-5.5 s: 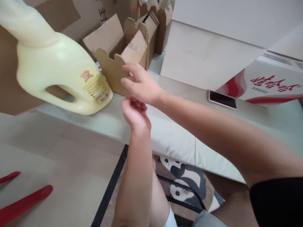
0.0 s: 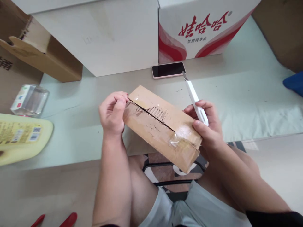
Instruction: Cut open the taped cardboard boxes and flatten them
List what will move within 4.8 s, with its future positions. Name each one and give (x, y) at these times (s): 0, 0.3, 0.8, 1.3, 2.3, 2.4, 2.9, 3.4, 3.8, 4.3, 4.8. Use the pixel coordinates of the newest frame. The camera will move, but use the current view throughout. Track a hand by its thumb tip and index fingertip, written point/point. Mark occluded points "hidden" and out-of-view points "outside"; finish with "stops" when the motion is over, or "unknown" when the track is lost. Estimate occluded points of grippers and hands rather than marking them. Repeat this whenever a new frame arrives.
brown cardboard box: (161, 127) (161, 127) (162, 128) (160, 126) (161, 110) (166, 109) (166, 109) (167, 110) (167, 109) stops
white utility knife: (195, 100) (195, 100) (193, 102) (192, 104) (249, 108) (245, 110) (250, 115) (241, 120) (239, 118) (247, 119) (249, 118)
left hand: (124, 99)/(125, 108) (122, 98)/(121, 105) (128, 102)/(122, 103) (129, 101)/(119, 104) (119, 97)/(122, 99) (127, 96)/(128, 99) (137, 101)/(140, 97) (136, 104)/(141, 99) (135, 104)/(141, 98) (135, 103)/(141, 98) (134, 100)/(129, 88)
right hand: (191, 123)/(195, 107) (191, 122)/(195, 107) (193, 123)/(194, 109) (190, 123)/(192, 110) (300, 120)/(256, 110) (289, 116)/(244, 112) (244, 108)/(227, 112) (229, 112)/(214, 117) (222, 112)/(209, 117) (225, 113)/(216, 119) (234, 111)/(222, 116)

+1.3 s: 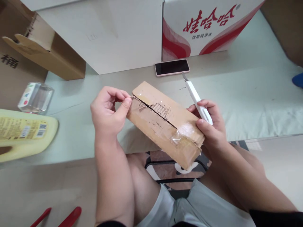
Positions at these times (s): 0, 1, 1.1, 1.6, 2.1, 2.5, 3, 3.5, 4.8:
brown cardboard box: (165, 124) (165, 107) (170, 107) (170, 107) (171, 107) (170, 107) (170, 107) (168, 108) hidden
white utility knife: (197, 100) (260, 104) (254, 107) (259, 112) (249, 117) (247, 115) (255, 116) (258, 114) (197, 99)
left hand: (133, 98)/(123, 101) (123, 94)/(126, 95) (131, 93)/(132, 96) (140, 98)/(144, 94) (139, 101)/(144, 96) (139, 101)/(145, 95) (139, 100)/(144, 95) (138, 97)/(133, 85) unknown
right hand: (195, 120)/(197, 107) outside/(267, 106) outside/(253, 109) (253, 104)/(235, 109) (236, 109)/(220, 114) (229, 109)/(215, 114) (232, 110)/(222, 116) (242, 108)/(228, 114) (192, 114)/(188, 117)

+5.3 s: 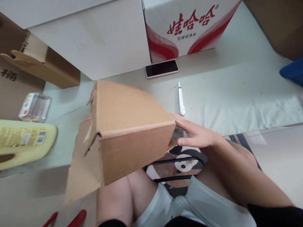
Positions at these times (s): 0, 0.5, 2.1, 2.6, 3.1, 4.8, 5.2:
brown cardboard box: (122, 136) (156, 110) (156, 102) (141, 97) (164, 124) outside hidden
right hand: (176, 145)/(159, 124) (176, 132)/(174, 108) (198, 103)/(196, 108) (198, 101)/(193, 108) (191, 105)/(190, 105) (243, 40)/(243, 41) (205, 88)/(203, 85)

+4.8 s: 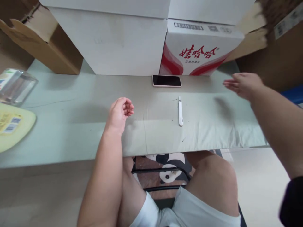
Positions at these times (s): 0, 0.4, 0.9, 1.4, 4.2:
brown cardboard box: (51, 44) (51, 44) (51, 44) (38, 74) (138, 102)
left hand: (126, 98)/(128, 103) (112, 100)/(116, 105) (62, 103)/(56, 100) (20, 132)/(4, 135) (104, 94)/(110, 89)
right hand: (232, 78)/(233, 79) (201, 107)/(200, 103) (118, 102)/(113, 96) (25, 106)/(2, 101) (179, 122)/(168, 114)

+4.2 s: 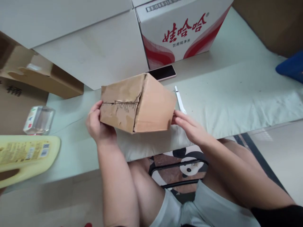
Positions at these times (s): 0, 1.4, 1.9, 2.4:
brown cardboard box: (137, 104) (143, 125) (145, 118) (145, 119)
white utility knife: (180, 101) (180, 101) (195, 94) (193, 128)
left hand: (95, 109)/(101, 102) (117, 105)/(115, 102) stops
right hand: (173, 118)/(163, 110) (178, 116)/(177, 108) (190, 113)/(191, 97) (185, 127)/(178, 127)

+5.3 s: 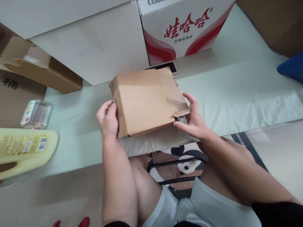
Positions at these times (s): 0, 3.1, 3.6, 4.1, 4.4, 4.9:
brown cardboard box: (148, 102) (140, 100) outside hidden hidden hidden
left hand: (115, 103)/(116, 101) (78, 111)/(89, 104) (87, 108)/(95, 114) (78, 111)/(88, 121) (65, 117)/(70, 126) (48, 128)/(37, 124)
right hand: (173, 124)/(180, 92) (187, 109)/(192, 112) outside (214, 64)/(214, 65) (172, 90)/(170, 89) unknown

